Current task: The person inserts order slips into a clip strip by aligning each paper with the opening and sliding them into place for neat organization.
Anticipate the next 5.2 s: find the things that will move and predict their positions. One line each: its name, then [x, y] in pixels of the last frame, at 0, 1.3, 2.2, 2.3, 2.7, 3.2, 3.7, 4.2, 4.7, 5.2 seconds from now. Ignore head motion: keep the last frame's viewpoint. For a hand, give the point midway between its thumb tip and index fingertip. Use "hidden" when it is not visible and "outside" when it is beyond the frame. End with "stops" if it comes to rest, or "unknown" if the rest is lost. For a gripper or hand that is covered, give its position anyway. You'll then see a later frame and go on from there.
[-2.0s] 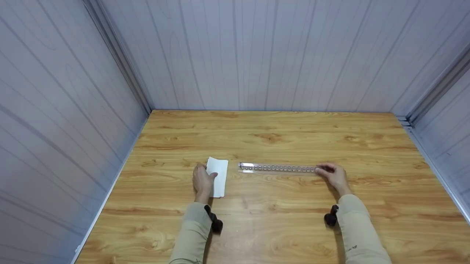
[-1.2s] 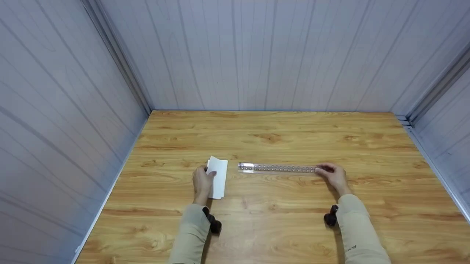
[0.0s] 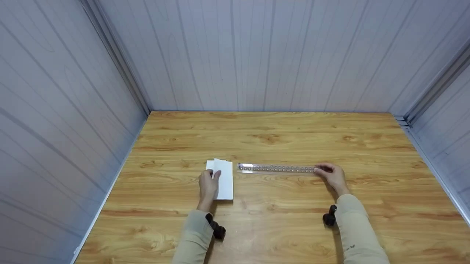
white paper order slip: [223, 180] [232, 186] [243, 187] [243, 187] [245, 185] [248, 183] [250, 182] [252, 182] [255, 182] [258, 182]
left hand: [216, 172] [223, 178] [233, 179] [233, 179] [235, 179] [238, 177] [242, 177] [243, 177] [245, 177] [248, 176]

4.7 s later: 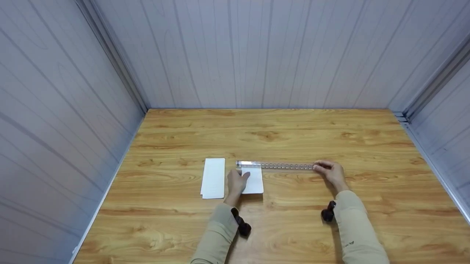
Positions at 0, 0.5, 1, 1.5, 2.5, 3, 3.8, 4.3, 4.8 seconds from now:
white paper order slip: [253, 180] [257, 180] [259, 180] [260, 180] [262, 180] [263, 180] [266, 181] [269, 181] [271, 181]
left hand: [243, 174] [247, 174] [249, 173] [250, 173] [252, 173] [252, 174] [255, 173] [257, 173] [260, 174]

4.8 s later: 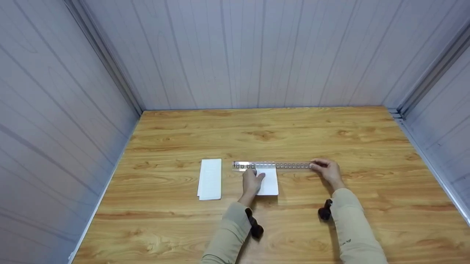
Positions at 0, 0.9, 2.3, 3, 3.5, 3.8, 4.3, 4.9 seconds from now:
white paper order slip: [268, 181] [273, 181] [281, 182] [285, 182] [288, 182] [290, 183] [292, 182] [295, 183]
left hand: [257, 174] [261, 174] [269, 174] [274, 174] [278, 174] [280, 175] [282, 174] [284, 175]

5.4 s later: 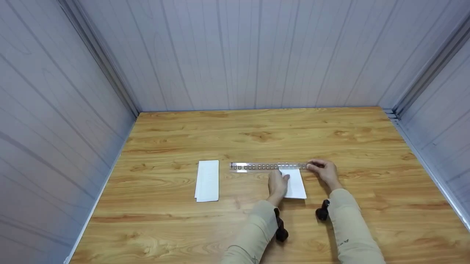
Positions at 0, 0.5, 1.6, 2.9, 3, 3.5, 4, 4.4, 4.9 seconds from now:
white paper order slip: [295, 183] [298, 184] [302, 184] [307, 185] stops
left hand: [284, 175] [286, 174] [291, 176] [296, 177] [297, 177] unknown

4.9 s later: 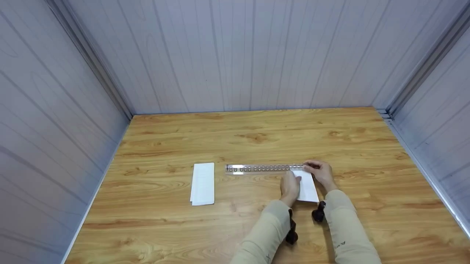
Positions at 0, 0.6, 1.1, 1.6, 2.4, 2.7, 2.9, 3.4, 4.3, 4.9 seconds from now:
left hand: [296, 178] [296, 176] [295, 175] [295, 175] [289, 175] [286, 176] [284, 177] [274, 175] [252, 166] [230, 165]

